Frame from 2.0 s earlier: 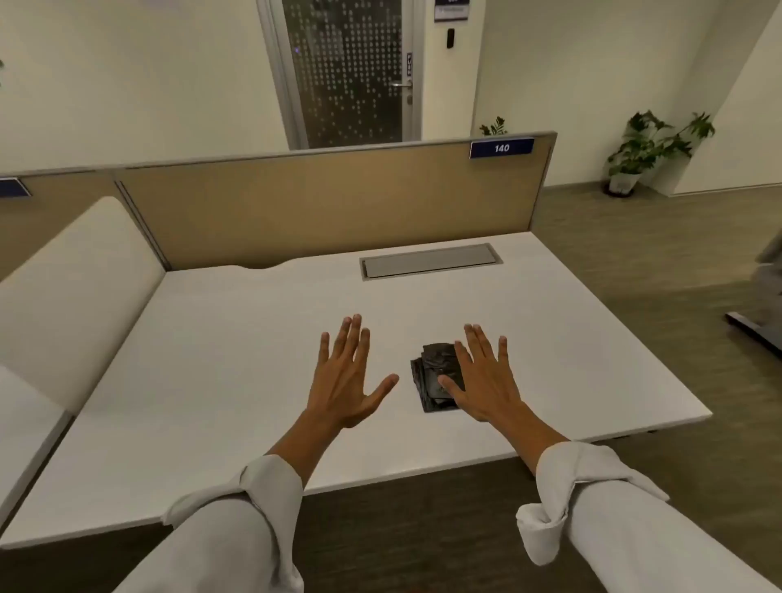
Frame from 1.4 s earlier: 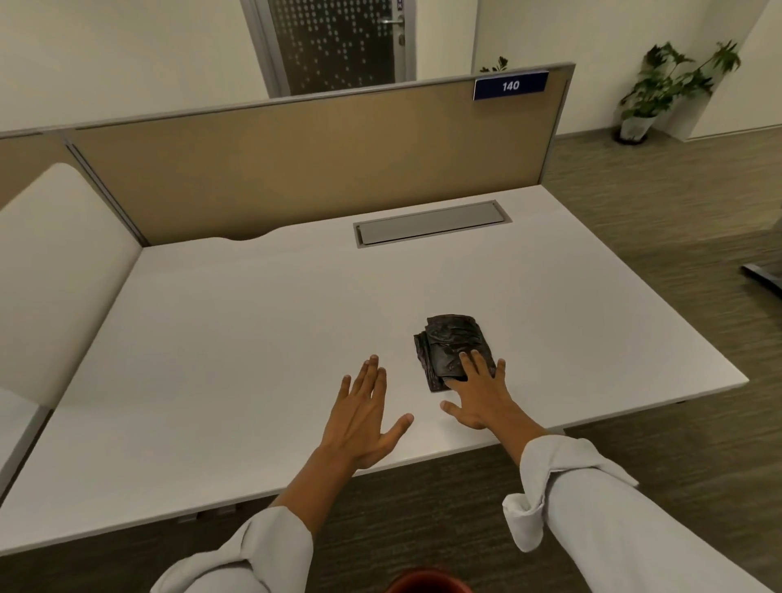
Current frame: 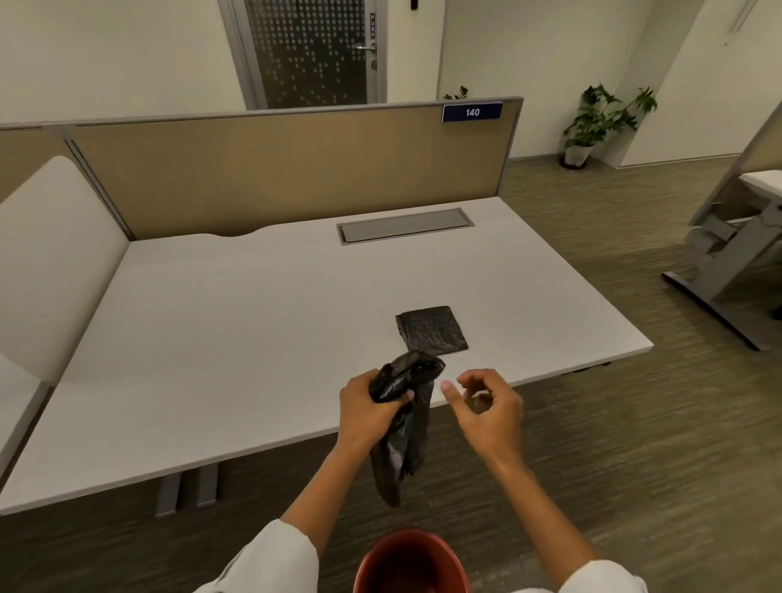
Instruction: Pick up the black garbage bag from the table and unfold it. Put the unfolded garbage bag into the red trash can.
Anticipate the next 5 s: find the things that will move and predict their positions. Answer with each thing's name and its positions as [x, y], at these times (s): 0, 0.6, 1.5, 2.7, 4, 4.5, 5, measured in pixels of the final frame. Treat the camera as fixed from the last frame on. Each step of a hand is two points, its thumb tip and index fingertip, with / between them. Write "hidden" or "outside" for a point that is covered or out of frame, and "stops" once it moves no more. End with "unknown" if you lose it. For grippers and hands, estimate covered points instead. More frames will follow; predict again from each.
black garbage bag: [403, 416] [408, 438] [417, 506] outside [406, 563] [410, 579] outside
left hand: [413, 392]/[402, 385] [373, 413]/[381, 412] [397, 458]/[375, 442] [356, 546]/outside [344, 521]/[340, 536] [356, 563]/[344, 591] outside
right hand: [444, 384]/[457, 381] [441, 421]/[443, 413] [474, 437]/[464, 427] [482, 562]/[484, 546] [460, 535]/[452, 523] [471, 581]/[464, 575] outside

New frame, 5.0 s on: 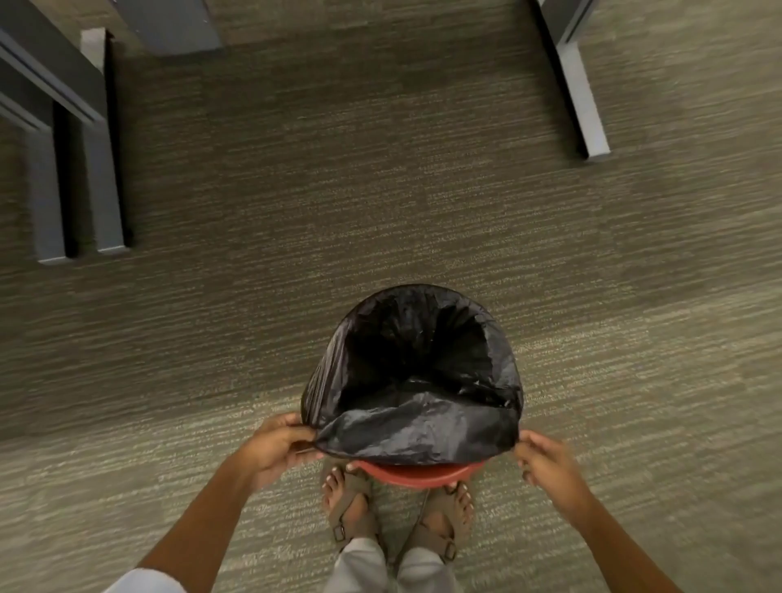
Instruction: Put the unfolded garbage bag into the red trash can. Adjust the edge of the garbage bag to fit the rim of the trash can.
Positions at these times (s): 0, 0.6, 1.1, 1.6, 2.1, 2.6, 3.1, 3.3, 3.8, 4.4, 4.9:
black garbage bag: [414, 374] [421, 388] [418, 381] [420, 380] [418, 382] [418, 382] [418, 383] [420, 382] [419, 380] [473, 314] [594, 186]
red trash can: [415, 394] [415, 394] [415, 394] [415, 394] [415, 394] [415, 394] [415, 394] [415, 394] [419, 377] [480, 307] [607, 175]
left hand: [317, 442]/[326, 427] [333, 492]/[346, 474] [336, 454]/[347, 448] [317, 395]/[325, 396] [323, 404]/[324, 397] [323, 370]/[341, 375] [324, 370]/[336, 380] [316, 363]/[337, 383] [336, 436]/[341, 412] [392, 365]/[394, 342] [530, 207]/[477, 196]
right hand: [512, 451]/[505, 446] [512, 469]/[504, 469] [500, 450]/[491, 443] [518, 398]/[512, 393] [506, 398]/[502, 389] [512, 371]/[496, 375] [510, 371]/[493, 374] [516, 385]/[504, 380] [493, 433]/[488, 422] [544, 371]/[547, 358] [634, 260]/[652, 253]

